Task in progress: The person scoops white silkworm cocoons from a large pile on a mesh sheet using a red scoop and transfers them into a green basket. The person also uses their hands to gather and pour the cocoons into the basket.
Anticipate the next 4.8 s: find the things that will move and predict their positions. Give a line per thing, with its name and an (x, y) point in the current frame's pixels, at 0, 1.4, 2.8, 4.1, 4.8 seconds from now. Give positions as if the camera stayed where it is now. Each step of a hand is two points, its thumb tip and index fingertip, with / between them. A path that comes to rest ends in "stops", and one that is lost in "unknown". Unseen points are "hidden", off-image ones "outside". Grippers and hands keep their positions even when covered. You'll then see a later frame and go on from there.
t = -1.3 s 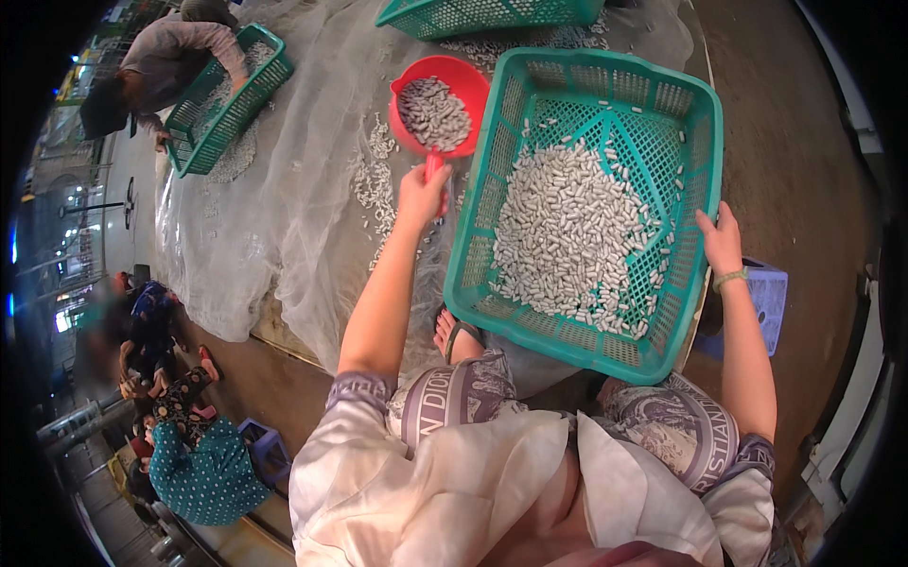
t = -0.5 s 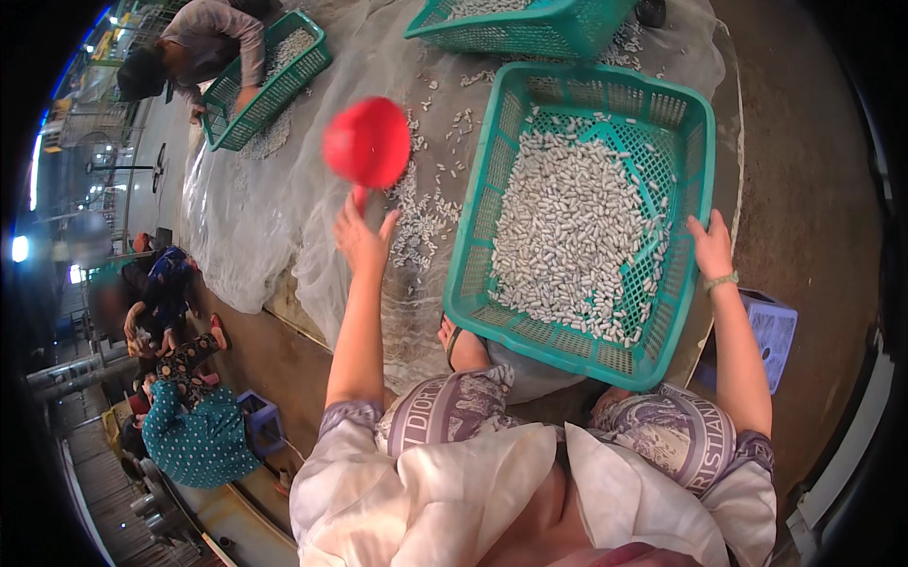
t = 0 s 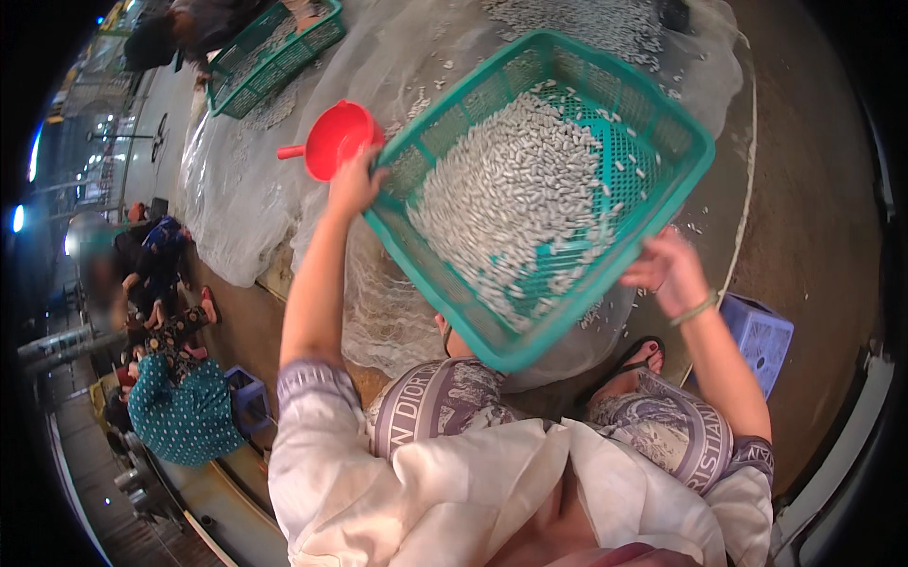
green plastic basket of cocoons: (532, 196) (507, 146) (521, 161) (511, 172) (519, 176)
left hand: (387, 173)/(382, 151) (581, 177)/(588, 143) (520, 162)/(518, 128) (596, 102)/(582, 76) (552, 239)/(561, 205)
right hand: (645, 237)/(637, 226) (635, 154)/(641, 142) (662, 138)/(661, 123) (656, 147)/(654, 130) (664, 139)/(663, 127)

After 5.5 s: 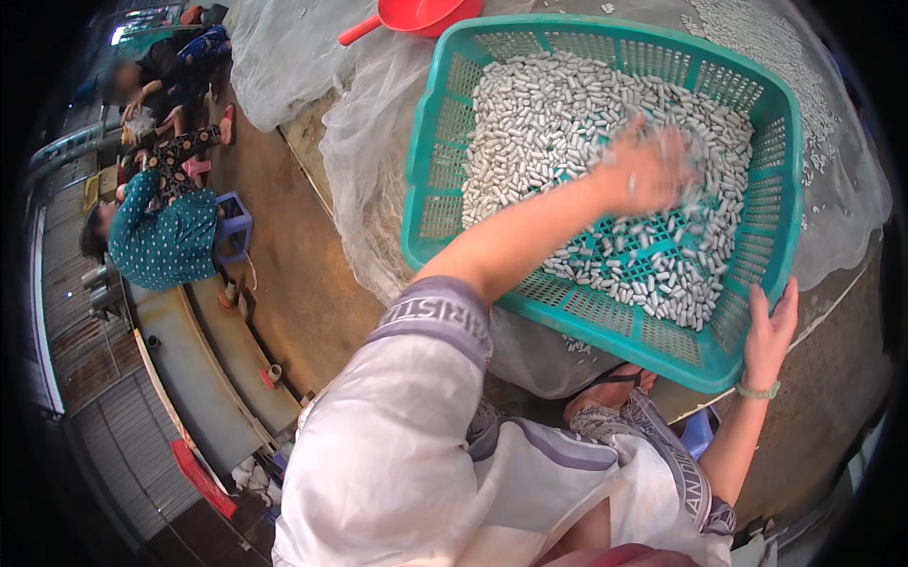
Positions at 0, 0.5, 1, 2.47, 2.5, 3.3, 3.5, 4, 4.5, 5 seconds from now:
green plastic basket of cocoons: (604, 193) (608, 193) (612, 197) (614, 193) (616, 193) (616, 188) (615, 187) (625, 179) (617, 187) (619, 154)
left hand: (667, 208)/(688, 185) (571, 97)/(548, 70) (547, 154)/(550, 110) (648, 296)/(684, 277) (667, 274)/(698, 252) (705, 138)/(690, 98) (726, 226)/(739, 199) (634, 152)/(641, 123) (510, 182)/(512, 135) (426, 156)/(410, 139)
right hand: (758, 287)/(767, 272) (757, 286)/(768, 269) (759, 290)/(766, 278) (755, 286)/(764, 272) (755, 287)/(763, 273) (751, 285)/(762, 268) (751, 286)/(763, 271) (757, 283)/(767, 273) (751, 277)/(757, 266) (760, 302)/(765, 291)

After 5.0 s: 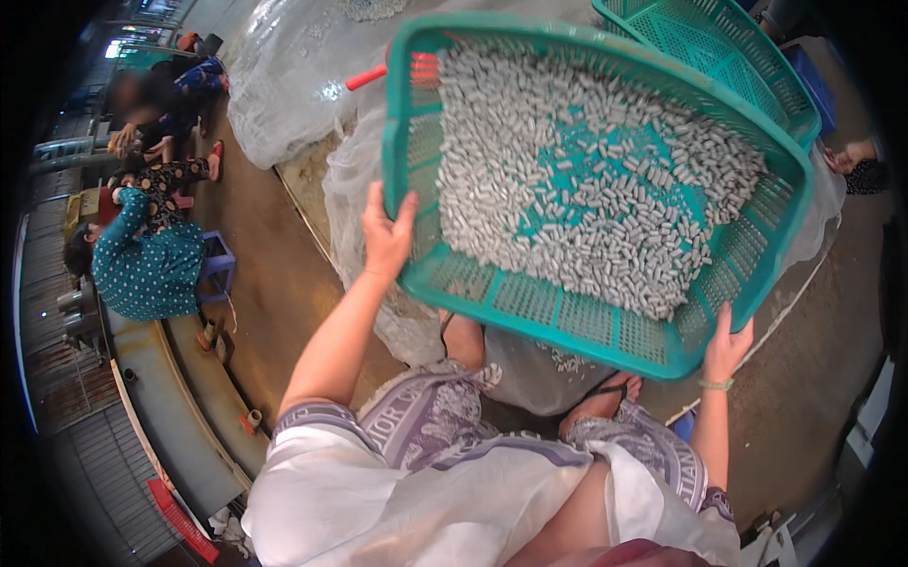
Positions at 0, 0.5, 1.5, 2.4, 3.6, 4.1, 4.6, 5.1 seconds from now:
green plastic basket of cocoons: (589, 187) (597, 192) (600, 201) (601, 227) stops
left hand: (425, 196)/(410, 182) (426, 180)/(412, 165) (438, 180)/(423, 162) (615, 269)/(635, 217) (617, 332)/(646, 320) (629, 332)/(651, 338) (621, 297)/(634, 293) (592, 255)/(604, 238)
right hand: (722, 293)/(725, 284) (719, 312)/(719, 309) (713, 306)/(716, 299) (716, 299)/(718, 287) (713, 293)/(714, 281) (711, 291)/(713, 280) (712, 290)/(714, 276) (707, 294)/(709, 282)

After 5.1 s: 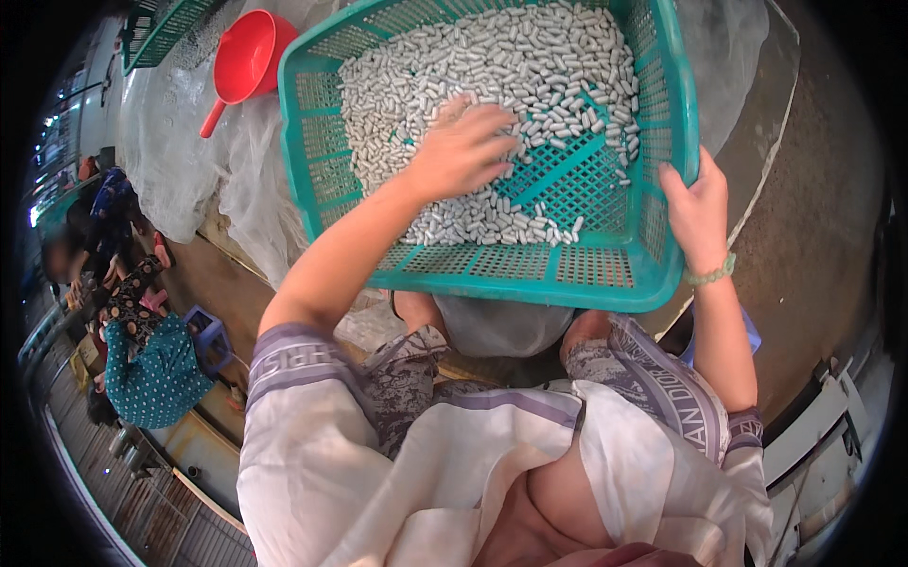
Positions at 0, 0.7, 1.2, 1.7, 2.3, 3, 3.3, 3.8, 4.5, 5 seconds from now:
green plastic basket of cocoons: (490, 135) (485, 138) (483, 140) (479, 144) (487, 146) (482, 154) stops
left hand: (500, 168)/(505, 144) (528, 136)/(546, 102) (526, 120)/(540, 84) (536, 148)/(547, 101) (459, 134)/(469, 81) (571, 134)/(583, 100) (563, 191)/(592, 166) (512, 213)/(543, 159) (525, 215)/(567, 155) (527, 153)/(530, 120)

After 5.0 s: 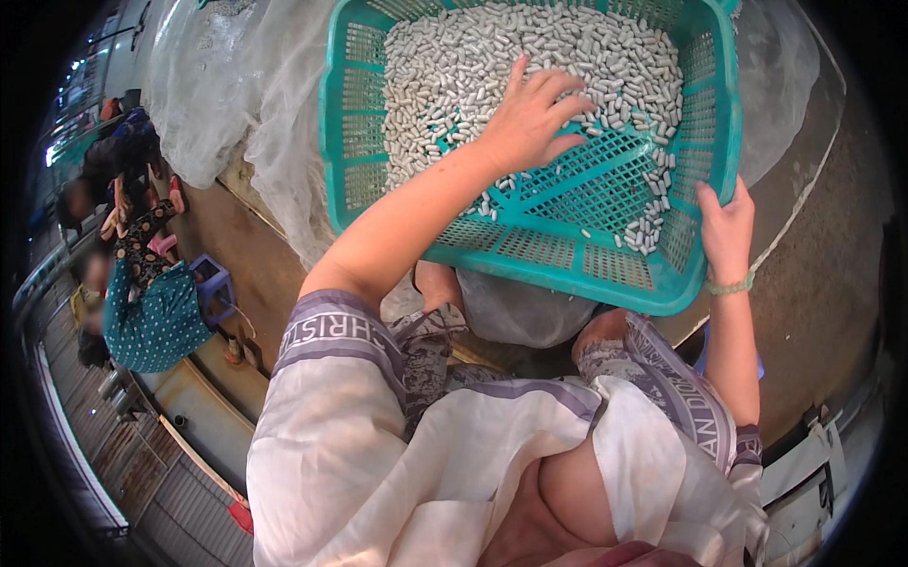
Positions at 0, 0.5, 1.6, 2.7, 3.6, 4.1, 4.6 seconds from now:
left hand: (577, 143)/(587, 112) (531, 174)/(538, 163) (618, 147)/(613, 131) (560, 202)/(563, 197) (574, 202)/(576, 194) (572, 210)/(569, 205) (549, 213)/(563, 193)

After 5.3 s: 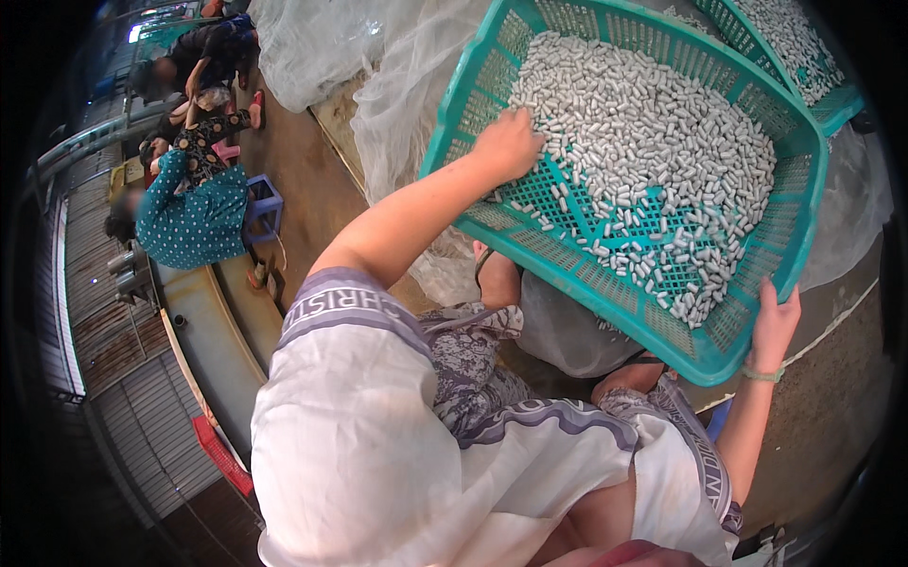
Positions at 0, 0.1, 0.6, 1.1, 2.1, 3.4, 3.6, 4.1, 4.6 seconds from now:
left hand: (561, 152)/(539, 128) (537, 183)/(520, 161) (540, 193)/(533, 174) (573, 206)/(555, 181) (681, 168)/(709, 154) (594, 97)/(592, 59) (592, 76)/(578, 53) (598, 75)/(562, 46) (686, 223)/(705, 203)
right hand: (764, 277)/(766, 264) (761, 276)/(764, 263) (762, 275)/(762, 261) (759, 274)/(760, 260) (753, 270)/(756, 257) (757, 284)/(760, 273) (743, 288)/(746, 280) (739, 283)/(750, 277) (741, 281)/(751, 277)

